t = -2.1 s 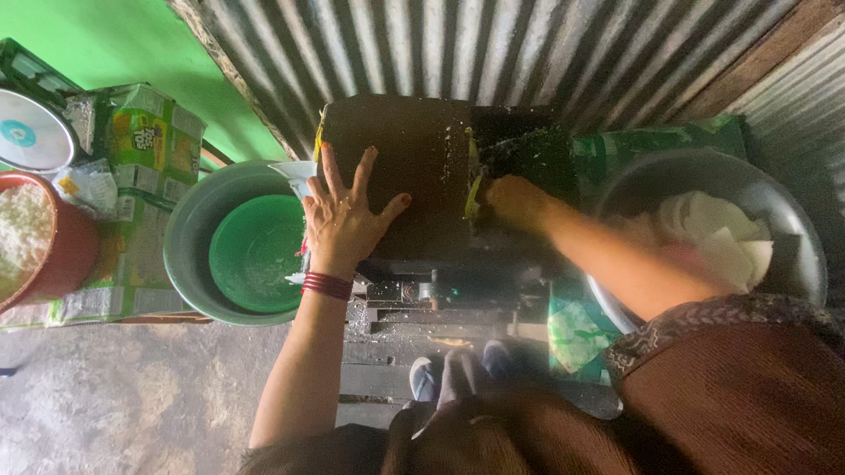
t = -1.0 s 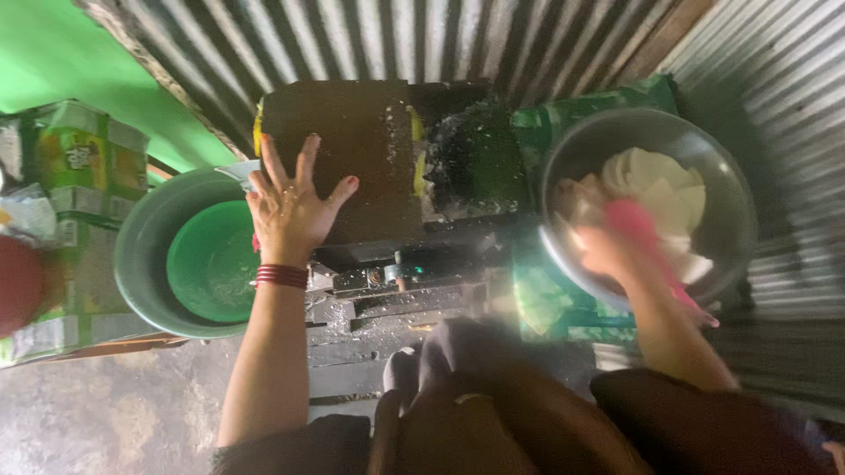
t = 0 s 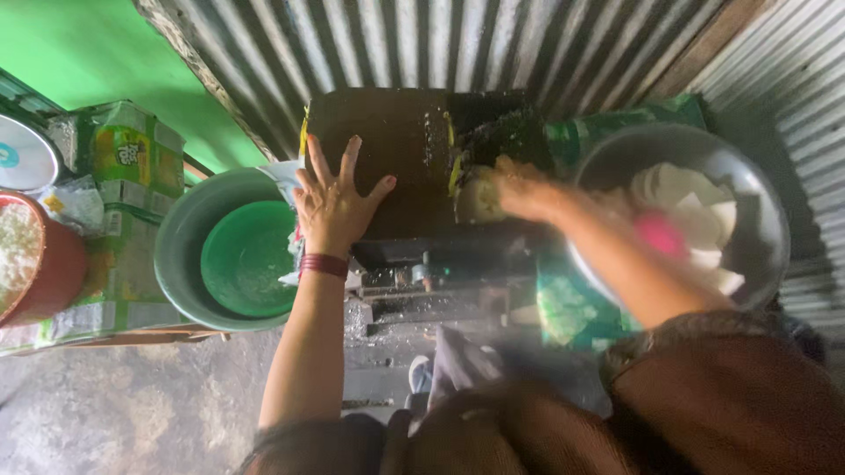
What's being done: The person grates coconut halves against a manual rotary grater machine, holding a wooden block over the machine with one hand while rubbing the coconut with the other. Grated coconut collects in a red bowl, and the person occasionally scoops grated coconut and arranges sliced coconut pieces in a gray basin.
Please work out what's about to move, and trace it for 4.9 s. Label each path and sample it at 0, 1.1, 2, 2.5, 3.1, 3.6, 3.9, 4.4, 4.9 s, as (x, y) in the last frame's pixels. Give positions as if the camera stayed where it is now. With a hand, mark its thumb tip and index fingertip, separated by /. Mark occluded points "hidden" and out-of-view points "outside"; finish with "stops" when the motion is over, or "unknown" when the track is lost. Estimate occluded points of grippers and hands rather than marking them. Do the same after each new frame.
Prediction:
right hand: (497, 185)/(480, 169) (480, 215)/(472, 179) (461, 203)/(465, 176) (476, 196)/(468, 176) (466, 207)/(465, 184) (494, 198)/(485, 170) (471, 207)/(479, 191) (465, 215)/(476, 179) (485, 201)/(485, 199)

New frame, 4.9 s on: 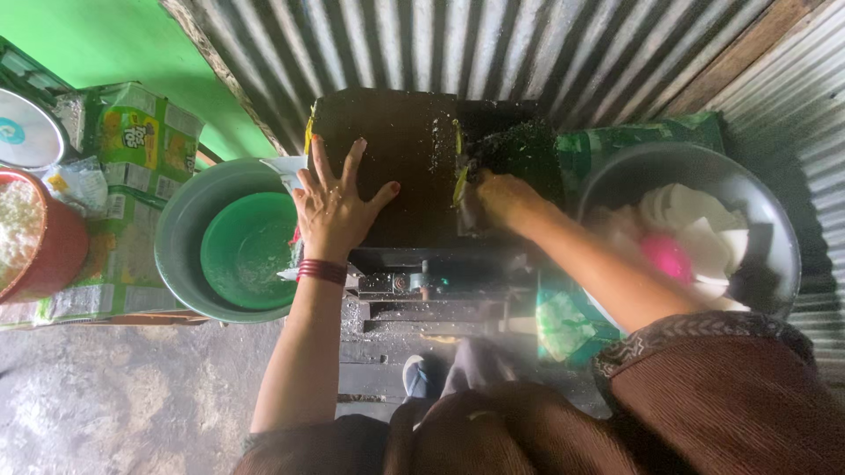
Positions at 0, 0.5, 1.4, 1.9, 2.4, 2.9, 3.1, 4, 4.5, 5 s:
pink plastic scoop: (667, 257) (667, 257) (667, 257) (667, 257) (667, 257) (667, 257) (667, 257) (701, 256) (728, 259) hidden
right hand: (491, 207)/(491, 205) (485, 212)/(483, 207) (475, 205)/(485, 211) (482, 206)/(483, 205) (483, 208)/(484, 206) (504, 192)/(503, 174) (557, 274)/(584, 239) (674, 283)/(695, 286) (748, 295)/(759, 306) (576, 207)/(569, 206)

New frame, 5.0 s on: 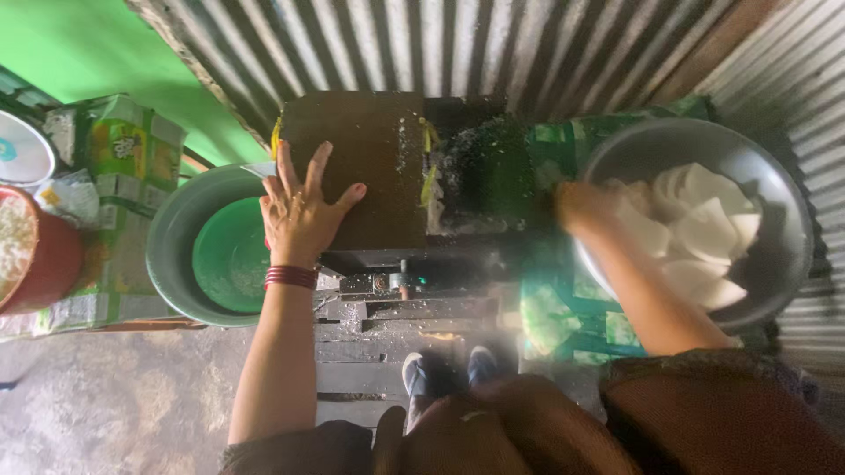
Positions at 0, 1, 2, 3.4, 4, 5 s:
pink plastic scoop: hidden hidden hidden (716, 239) (675, 249) (675, 249)
white coconut piece: hidden hidden hidden hidden (648, 218) (460, 171)
right hand: (564, 199)/(558, 199) (515, 187)/(511, 183) (539, 200)/(534, 194) (757, 261)/(761, 256) (643, 207)/(634, 213) (490, 173)/(477, 154)

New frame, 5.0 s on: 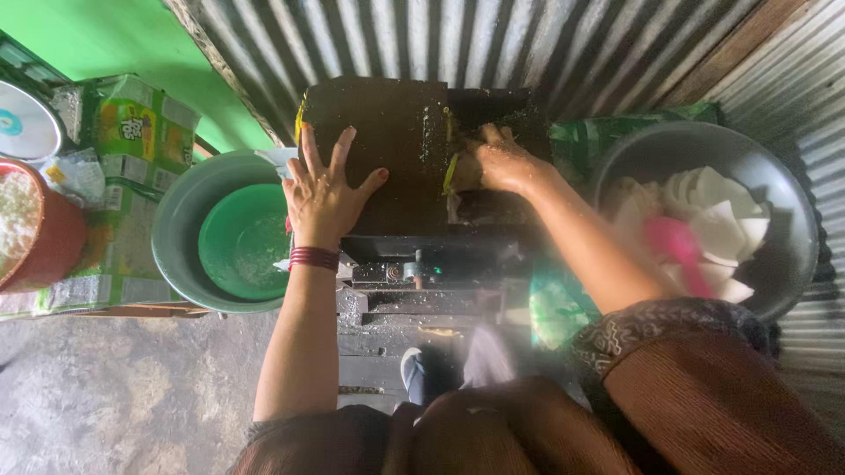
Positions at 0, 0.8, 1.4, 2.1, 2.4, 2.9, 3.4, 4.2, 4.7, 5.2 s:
white coconut piece: (469, 168) (469, 173) (469, 204) (472, 200) (469, 192) (470, 192) (475, 174) (475, 202) (474, 197) hidden
right hand: (499, 170)/(487, 151) (482, 185)/(488, 177) (495, 210)/(491, 210) (491, 200)/(493, 192) (489, 195)/(493, 196) (477, 196)/(476, 191) (494, 185)/(477, 151) (496, 211)/(480, 184) (490, 217)/(482, 194) (484, 209)/(484, 195)

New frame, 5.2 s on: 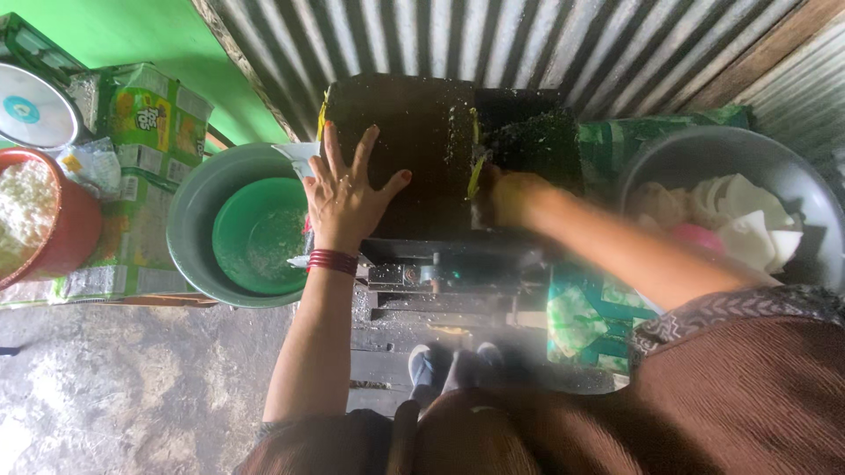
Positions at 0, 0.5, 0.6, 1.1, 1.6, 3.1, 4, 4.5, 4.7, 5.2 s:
white coconut piece: hidden hidden hidden hidden hidden (666, 183) (494, 147) (495, 166) (490, 170) (486, 172)
right hand: (499, 209)/(500, 194) (505, 205)/(505, 193) (502, 207)/(503, 196) (501, 203)/(505, 199) (496, 201)/(495, 197) (650, 190)/(678, 159) (514, 159)/(502, 117) (514, 170)/(521, 172) (516, 164)/(522, 159) (500, 170)/(509, 170)

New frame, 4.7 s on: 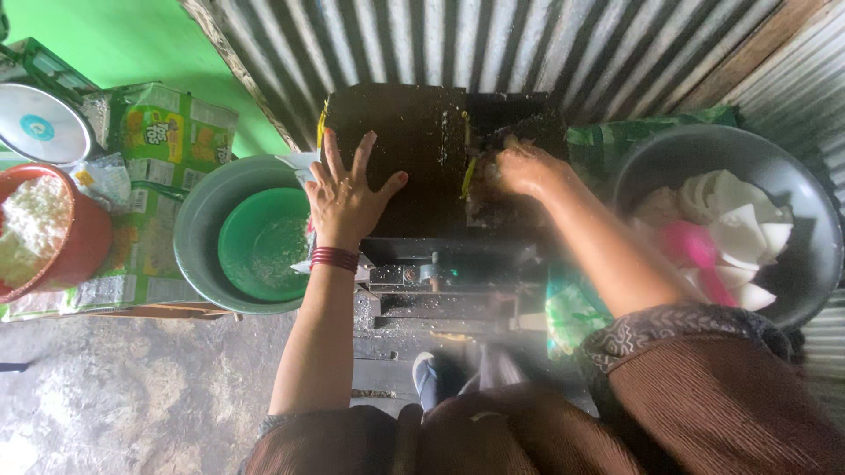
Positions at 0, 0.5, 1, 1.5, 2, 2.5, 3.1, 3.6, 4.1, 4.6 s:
white coconut piece: (487, 175) (484, 178) (483, 180) (481, 185) (483, 190) (478, 183) (487, 187) (487, 189) (478, 194) hidden
right hand: (512, 169)/(518, 164) (497, 175)/(506, 175) (493, 175)/(493, 170) (488, 175)/(485, 170) (487, 185)/(489, 187) (488, 181)/(490, 152) (505, 181)/(501, 167) (488, 177)/(493, 184) (493, 193)/(488, 193) (501, 199)/(502, 199)

